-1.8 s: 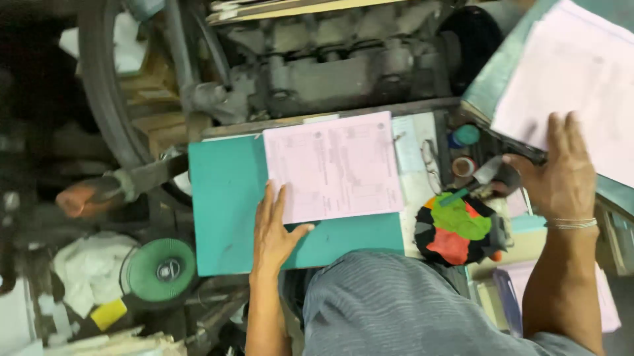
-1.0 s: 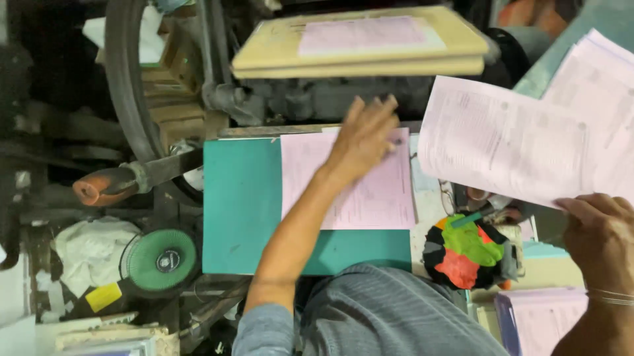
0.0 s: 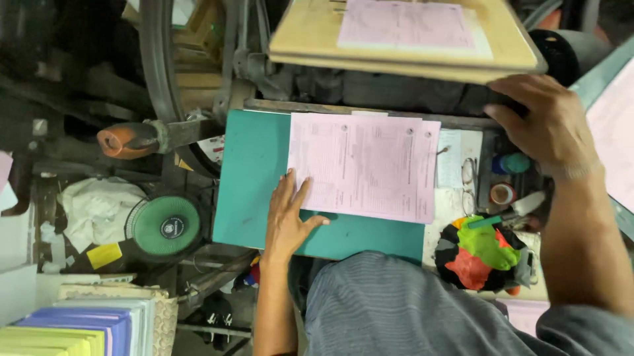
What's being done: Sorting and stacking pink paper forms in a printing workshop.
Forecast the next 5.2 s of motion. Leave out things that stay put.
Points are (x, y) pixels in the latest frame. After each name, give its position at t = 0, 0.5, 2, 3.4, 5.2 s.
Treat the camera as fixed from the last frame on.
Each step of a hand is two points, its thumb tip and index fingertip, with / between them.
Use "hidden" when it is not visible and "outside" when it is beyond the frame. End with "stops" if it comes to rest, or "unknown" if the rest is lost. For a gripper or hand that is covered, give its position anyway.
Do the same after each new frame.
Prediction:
pink paper form: (363, 166) (393, 166) hidden hidden hidden
pink paper form: (406, 25) hidden (364, 166) (381, 169) hidden
pink paper form: outside outside (397, 41) (410, 38) (360, 167)
pink paper form: hidden outside hidden (513, 115) hidden
left hand: (328, 223)/(308, 180) (360, 213)/(346, 169) (322, 225)/(303, 186) (389, 103)/(381, 52) (496, 197)/(499, 188)
right hand: (491, 111)/(499, 86) (613, 208)/(633, 193) (440, 83)/(433, 57) (586, 188)/(573, 186) unknown

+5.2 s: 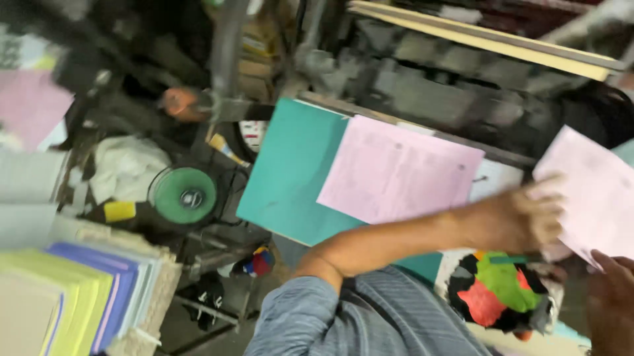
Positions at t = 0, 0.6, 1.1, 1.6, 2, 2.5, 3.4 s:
pink paper form: hidden (461, 113) (427, 168) (440, 158) (440, 158) (440, 158) hidden
pink paper form: hidden (505, 75) (488, 54) (484, 55) (481, 55) (477, 56) (416, 161)
pink paper form: hidden hidden hidden outside outside (568, 117) hidden
left hand: (539, 237)/(542, 229) (396, 126)/(405, 118) (375, 218)/(368, 175) (388, 206)/(379, 152) (502, 198)/(522, 166) (451, 109)/(453, 57) (367, 187)/(358, 163)

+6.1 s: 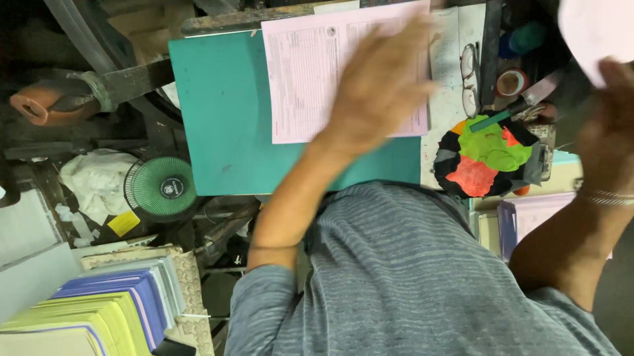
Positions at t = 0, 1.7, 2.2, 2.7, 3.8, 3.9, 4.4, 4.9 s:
pink paper form: hidden hidden hidden outside (349, 91) stops
pink paper form: hidden hidden hidden outside hidden hidden hidden (370, 7)
pink paper form: hidden hidden hidden hidden hidden outside (581, 34) outside
left hand: (430, 88)/(425, 34) (296, 130)/(290, 116) (519, 61)/(558, 20) outside (324, 163)/(298, 114) (324, 158)/(301, 111) (475, 96)/(479, 86) (310, 32)/(313, 14)

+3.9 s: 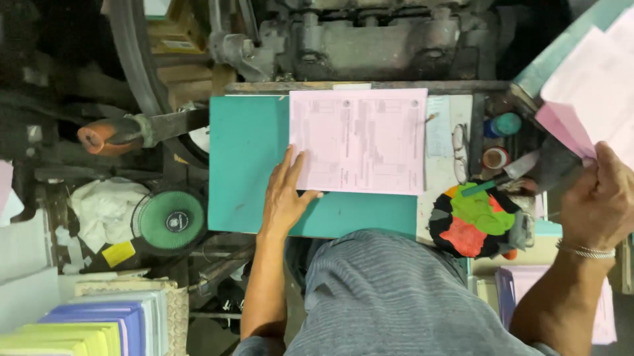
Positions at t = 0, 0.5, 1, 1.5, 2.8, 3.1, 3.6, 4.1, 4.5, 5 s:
pink paper form: hidden hidden (373, 71) (350, 152) (346, 158) (346, 158) hidden hidden hidden hidden
pink paper form: (594, 94) (543, 122) (413, 31) (376, 10) (363, 10) (364, 74) (332, 147) (349, 145) stops
pink paper form: hidden outside hidden hidden (499, 92) (401, 32) (351, 8) (355, 12) (357, 15) (361, 20)
pink paper form: hidden hidden hidden hidden hidden hidden hidden (633, 115) (626, 141) (485, 73)
left hand: (321, 198)/(304, 155) (457, 161)/(460, 154) (320, 88)/(324, 74) (301, 206)/(293, 188) (367, 83)/(358, 44) (315, 98)/(320, 84) (303, 199)/(287, 177) (297, 174)/(280, 152) (414, 158)/(417, 119) (365, 82)/(353, 35)
right hand: (587, 171)/(593, 155) (543, 185)/(526, 175) (487, 71)/(484, 73) (424, 51)/(421, 23) (556, 158)/(543, 157) (463, 55)/(461, 58) (386, 51)/(382, 23) (573, 163)/(599, 136) (575, 173)/(566, 158) (544, 148)/(538, 144)

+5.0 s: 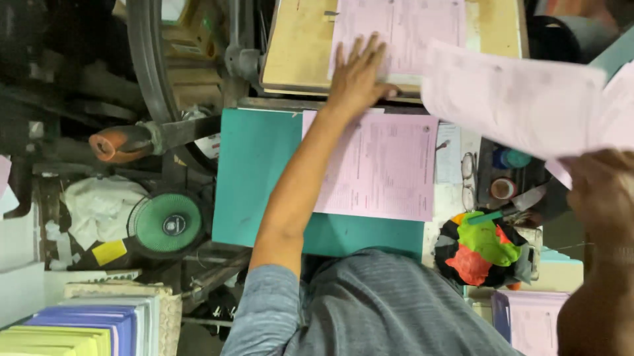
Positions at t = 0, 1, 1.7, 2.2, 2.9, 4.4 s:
pink paper form: (396, 38) (371, 161) (371, 161) (371, 161) hidden hidden
pink paper form: (513, 99) hidden hidden (397, 40) (373, 157) (365, 175)
pink paper form: outside outside outside (474, 83) (411, 12) (387, 87)
pink paper form: hidden hidden outside hidden hidden (431, 49)
left hand: (394, 98)/(387, 52) (323, 193)/(307, 171) (521, 187)/(545, 173) (360, 98)/(356, 67) (327, 199)/(315, 179) (330, 117)/(333, 103)
right hand: (568, 178)/(562, 174) (511, 162)/(533, 132) (572, 200)/(564, 190) (532, 131)/(527, 132) (461, 90)/(463, 62) (492, 86)/(486, 88)

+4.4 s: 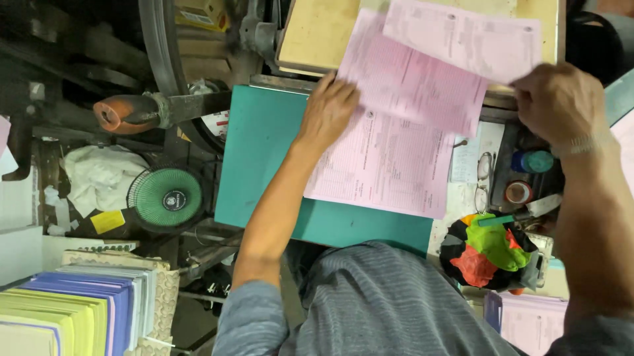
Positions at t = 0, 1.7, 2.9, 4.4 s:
pink paper form: (414, 79) (397, 153) hidden hidden
pink paper form: (464, 42) hidden (383, 157) hidden
pink paper form: hidden (561, 108) hidden (376, 155)
pink paper form: hidden hidden outside (426, 19)
left hand: (350, 107)/(354, 93) (407, 98)/(402, 57) (338, 196)/(320, 170) (320, 191)/(321, 177)
right hand: (526, 85)/(519, 88) (595, 185)/(603, 173) (601, 202)/(632, 181) (484, 53)/(479, 47)

